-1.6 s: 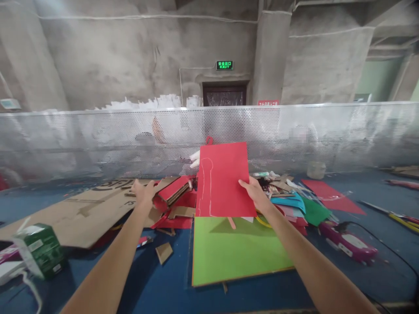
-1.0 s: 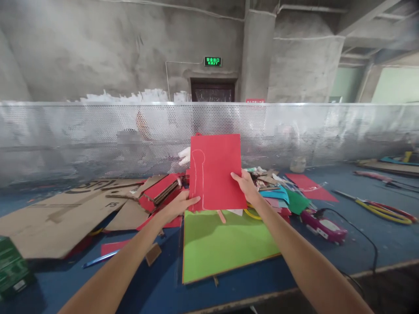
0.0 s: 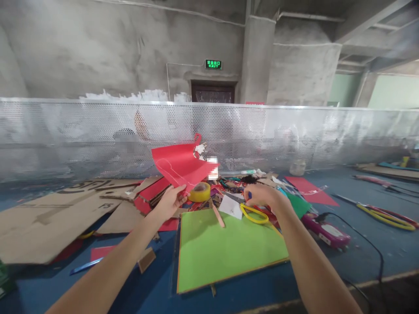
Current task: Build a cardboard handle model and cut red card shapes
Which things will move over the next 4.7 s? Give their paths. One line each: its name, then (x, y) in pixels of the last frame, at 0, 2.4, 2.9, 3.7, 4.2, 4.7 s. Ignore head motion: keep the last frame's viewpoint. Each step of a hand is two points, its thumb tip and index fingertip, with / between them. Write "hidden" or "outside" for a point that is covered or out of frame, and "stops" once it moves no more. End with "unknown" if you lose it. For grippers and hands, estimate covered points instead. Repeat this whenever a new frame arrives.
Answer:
red card sheet with white outline: (183, 166) (193, 171) (205, 182) (203, 178) (164, 173) (193, 177)
scissors with yellow and orange handles: (252, 211) hidden hidden (242, 184) (235, 184) (225, 188)
small white paper piece: (231, 206) hidden hidden (237, 206) (231, 215) (231, 215)
left hand: (188, 186)/(185, 186) (200, 188)/(197, 188) (209, 192)/(208, 189) (199, 185)/(195, 177) (181, 173)/(168, 158) (198, 190)/(193, 182)

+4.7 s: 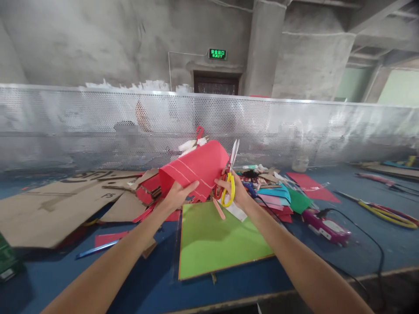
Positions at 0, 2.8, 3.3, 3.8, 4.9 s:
red card sheet with white outline: (195, 170) (179, 158) (179, 159) (179, 162) (178, 165)
scissors with yellow and orange handles: (229, 181) hidden hidden (228, 193) (227, 192)
left hand: (200, 183)/(195, 175) (200, 185)/(194, 193) (202, 185)/(197, 192) (200, 185)/(197, 188) (193, 179)/(191, 185)

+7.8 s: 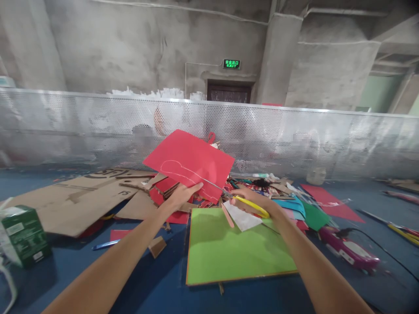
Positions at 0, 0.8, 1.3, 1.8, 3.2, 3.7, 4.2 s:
red card sheet with white outline: (191, 163) (208, 178) (208, 178) (207, 177) (209, 179) (203, 178) (208, 179)

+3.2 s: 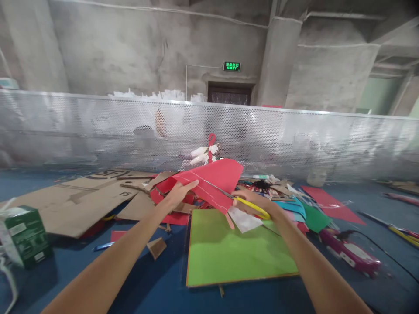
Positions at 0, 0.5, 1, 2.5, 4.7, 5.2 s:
red card sheet with white outline: (209, 181) (203, 179) (208, 180) (210, 185) (203, 175) (200, 172)

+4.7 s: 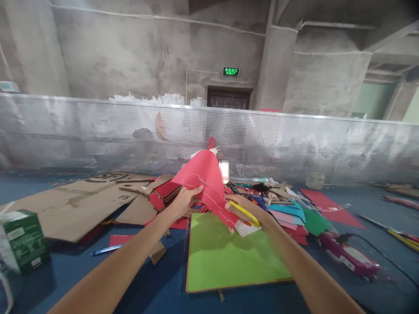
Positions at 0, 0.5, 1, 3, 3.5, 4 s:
left hand: (207, 187)/(205, 188) (206, 188)/(204, 187) (199, 184)/(198, 184) stops

